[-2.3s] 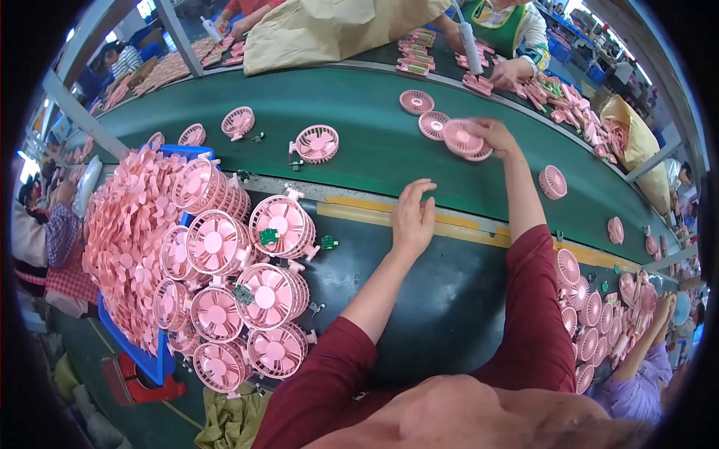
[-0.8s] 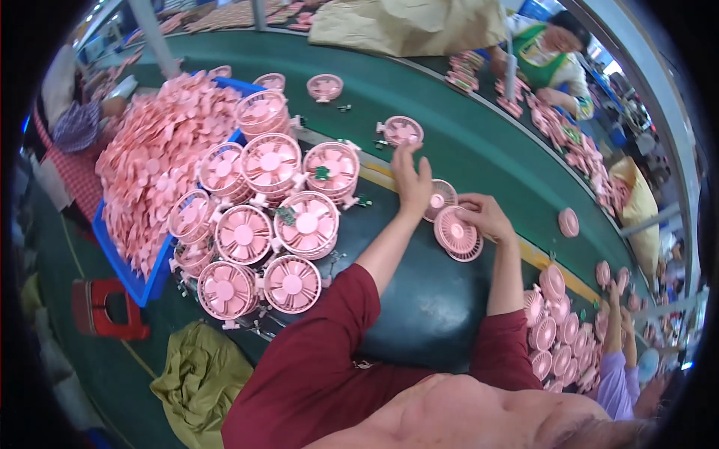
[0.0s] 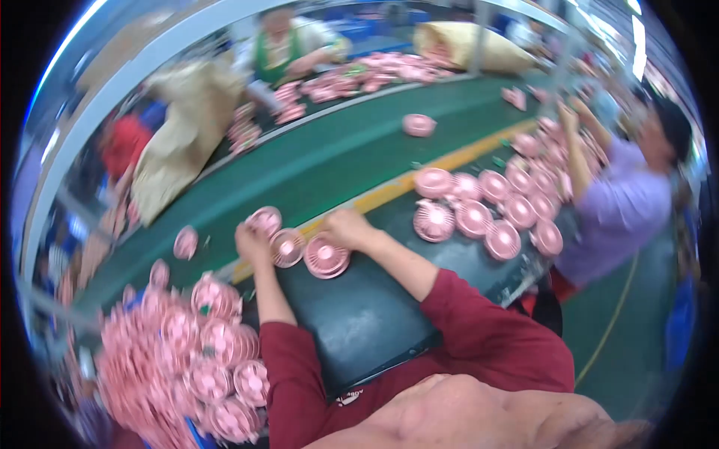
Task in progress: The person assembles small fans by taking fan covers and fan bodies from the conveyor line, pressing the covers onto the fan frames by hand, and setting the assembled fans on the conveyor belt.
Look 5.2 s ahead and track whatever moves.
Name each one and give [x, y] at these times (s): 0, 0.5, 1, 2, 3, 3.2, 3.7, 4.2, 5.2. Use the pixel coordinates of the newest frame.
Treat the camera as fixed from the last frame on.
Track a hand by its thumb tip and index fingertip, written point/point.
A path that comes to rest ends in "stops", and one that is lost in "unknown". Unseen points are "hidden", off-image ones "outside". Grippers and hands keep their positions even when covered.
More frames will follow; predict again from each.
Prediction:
pink fan cover: [326, 254] [333, 258] [369, 244] [358, 319] [273, 312] [255, 315] [273, 277] [367, 153] [367, 153]
pink fan cover: [328, 265] [334, 255] [334, 255] [334, 255] [334, 255] [334, 255] [334, 255] [326, 249] [372, 209]
pink fan body with blades: [264, 222] [253, 245] [304, 298] [317, 372] [253, 337] [235, 330] [265, 283] [367, 156] [367, 156]
left hand: [246, 234]/[240, 229] [231, 225]/[224, 218] [265, 280]/[261, 276] [266, 319]/[263, 316] [292, 300]/[273, 284] [276, 298]/[262, 283] [275, 301]/[265, 285] [281, 299]/[270, 284] [265, 197]/[259, 178]
right hand: [310, 240]/[318, 238] [354, 233]/[364, 226] [353, 260]/[356, 236] [346, 311]/[337, 267] [297, 297]/[285, 270] [285, 301]/[273, 277] [280, 277]/[280, 242] [323, 288]/[307, 252] [362, 215]/[361, 195]

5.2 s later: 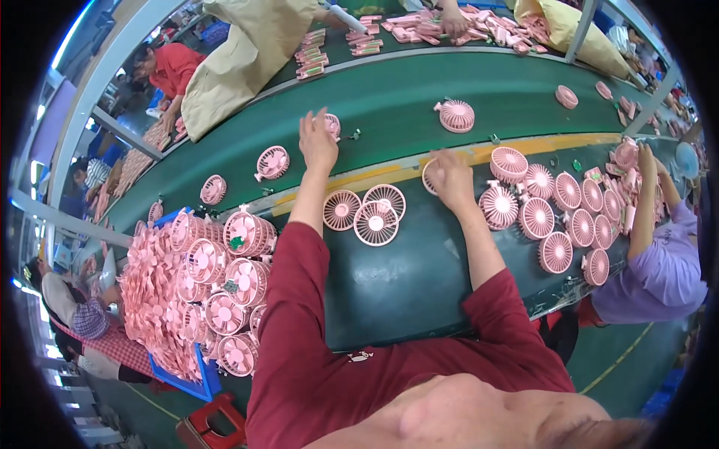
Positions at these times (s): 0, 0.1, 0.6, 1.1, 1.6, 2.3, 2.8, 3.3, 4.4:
pink fan cover: [436, 176] [426, 181] [402, 164] [350, 193] [355, 162] [487, 108] stops
pink fan cover: [342, 210] [342, 210] [342, 210] [342, 210] [342, 210] [340, 221] [355, 153] [349, 174] [391, 130]
pink fan body with blades: [329, 127] [329, 129] [343, 140] [347, 195] [351, 167] [486, 110] stops
pink fan body with blades: [272, 162] [272, 162] [272, 162] [272, 162] [272, 162] [325, 146] [316, 154] [337, 180] [389, 134]
left hand: [323, 134]/[320, 113] [329, 134]/[335, 114] [326, 135]/[319, 134] [331, 173]/[350, 163] [352, 168]/[338, 157] [334, 143]/[334, 130] [328, 157]/[313, 145] [329, 158]/[352, 150] [323, 148]/[305, 142]
right hand: [423, 176]/[428, 155] [417, 195]/[421, 163] [394, 183]/[406, 140] [348, 203]/[348, 164] [365, 158]/[355, 150] [350, 233]/[329, 209] [370, 147]/[367, 142] [353, 172]/[346, 145] [389, 137]/[399, 106]

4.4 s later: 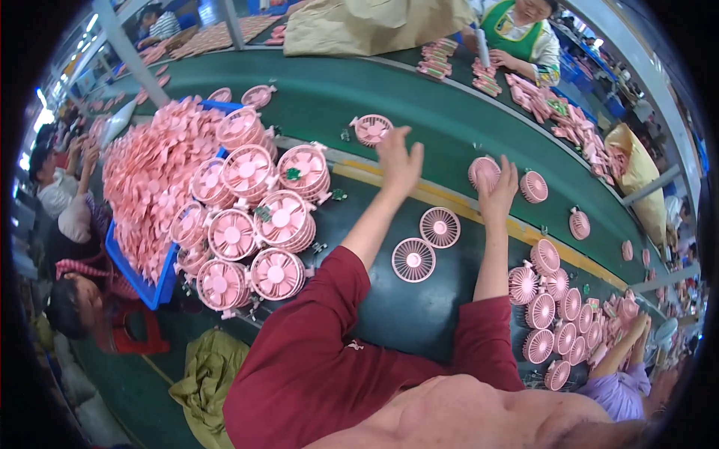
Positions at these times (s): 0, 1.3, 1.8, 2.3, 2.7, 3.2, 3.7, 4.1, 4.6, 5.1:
pink fan cover: [484, 173] [526, 188] stops
pink fan cover: [439, 228] [447, 184] [444, 189] [447, 188] [444, 176] [478, 185] stops
pink fan cover: [413, 259] [413, 259] [413, 259] [413, 259] [413, 259] [413, 259] [423, 142] [353, 94] [337, 108] [399, 104]
pink fan body with blades: [483, 175] [524, 190] stops
pink fan body with blades: [372, 130] [432, 183] [436, 186] [440, 184] [436, 177] [473, 186] stops
pink fan body with blades: [257, 97] [257, 97] [257, 97] [257, 97] [257, 97] [257, 97] [257, 97] [257, 97] [265, 126] [327, 115]
left hand: [416, 146]/[404, 129] [418, 160]/[434, 159] [422, 159]/[440, 165] [441, 180]/[438, 166] [438, 176]/[441, 167] [410, 165]/[409, 160] [406, 157]/[408, 153] [395, 168]/[394, 159] [380, 169]/[378, 159] [397, 154]/[404, 153]
right hand: [475, 175]/[498, 158] [441, 187]/[458, 164] [423, 195]/[449, 163] [456, 183]/[445, 165] [447, 184]/[443, 165] [412, 265]/[418, 227] [421, 147]/[425, 143] [341, 94]/[351, 79] [330, 114]/[343, 92] [382, 112]/[392, 93]

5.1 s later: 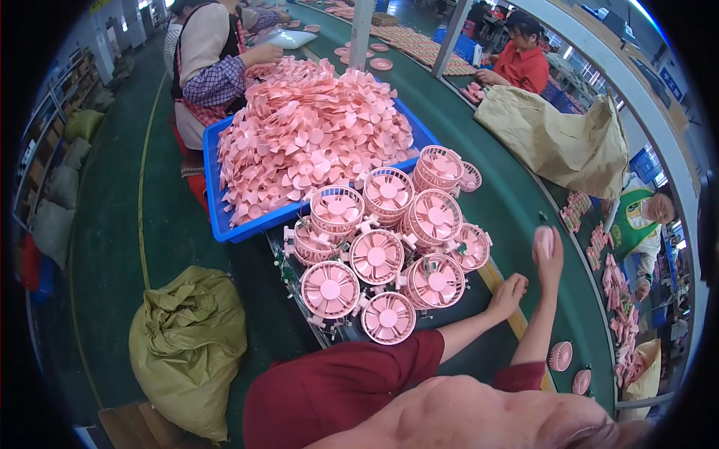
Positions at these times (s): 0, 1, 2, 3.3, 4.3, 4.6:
pink fan cover: [546, 244] [557, 324] [578, 338] [606, 392] stops
pink fan body with blades: [543, 244] [567, 332] [597, 346] [607, 393] stops
left hand: [516, 277]/[518, 278] [536, 313]/[538, 297] [533, 316]/[541, 296] [526, 318]/[529, 307] unknown
right hand: [529, 238]/[542, 227] [543, 322]/[538, 303] [532, 318]/[533, 301] [519, 316]/[522, 311] stops

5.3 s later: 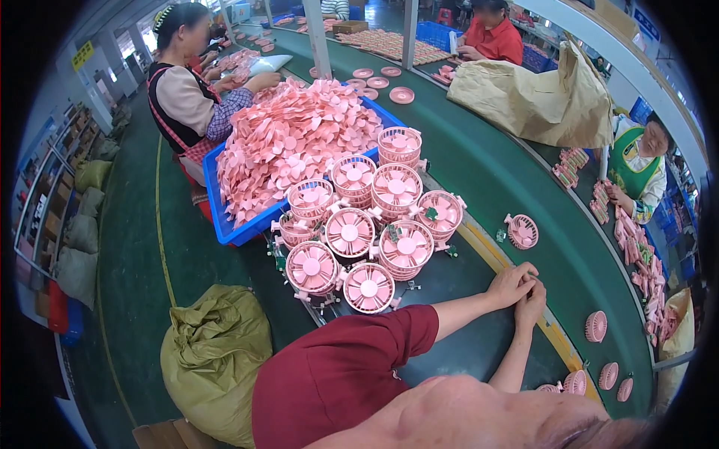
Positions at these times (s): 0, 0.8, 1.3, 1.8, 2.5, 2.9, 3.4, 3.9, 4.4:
pink fan body with blades: [522, 231] [522, 231] [522, 231] [522, 231] [522, 231] [522, 231] [522, 231] [564, 285] [531, 268]
right hand: [523, 282]/[526, 276] [524, 283]/[527, 277] [523, 283]/[527, 276] [523, 282]/[527, 276] [524, 282]/[527, 278] [526, 284]/[528, 280] [540, 286]/[543, 279] [552, 289]/[566, 275] [537, 273]/[543, 262]

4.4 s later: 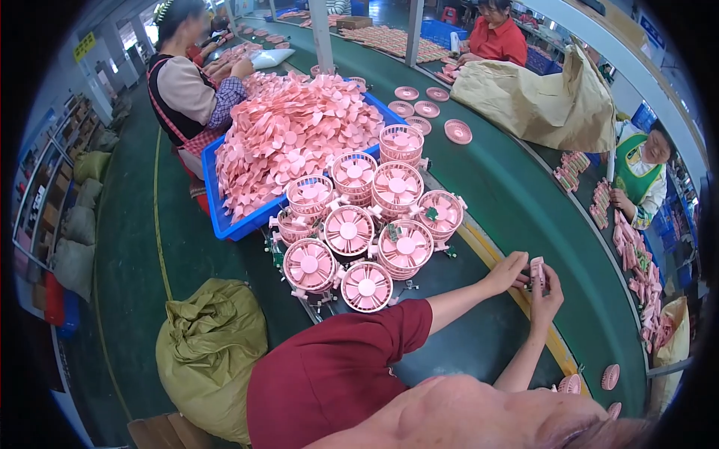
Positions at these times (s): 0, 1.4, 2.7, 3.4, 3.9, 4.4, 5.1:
pink fan body with blades: [537, 276] [526, 263] stops
right hand: [536, 277]/[543, 266] [540, 283]/[538, 279] stops

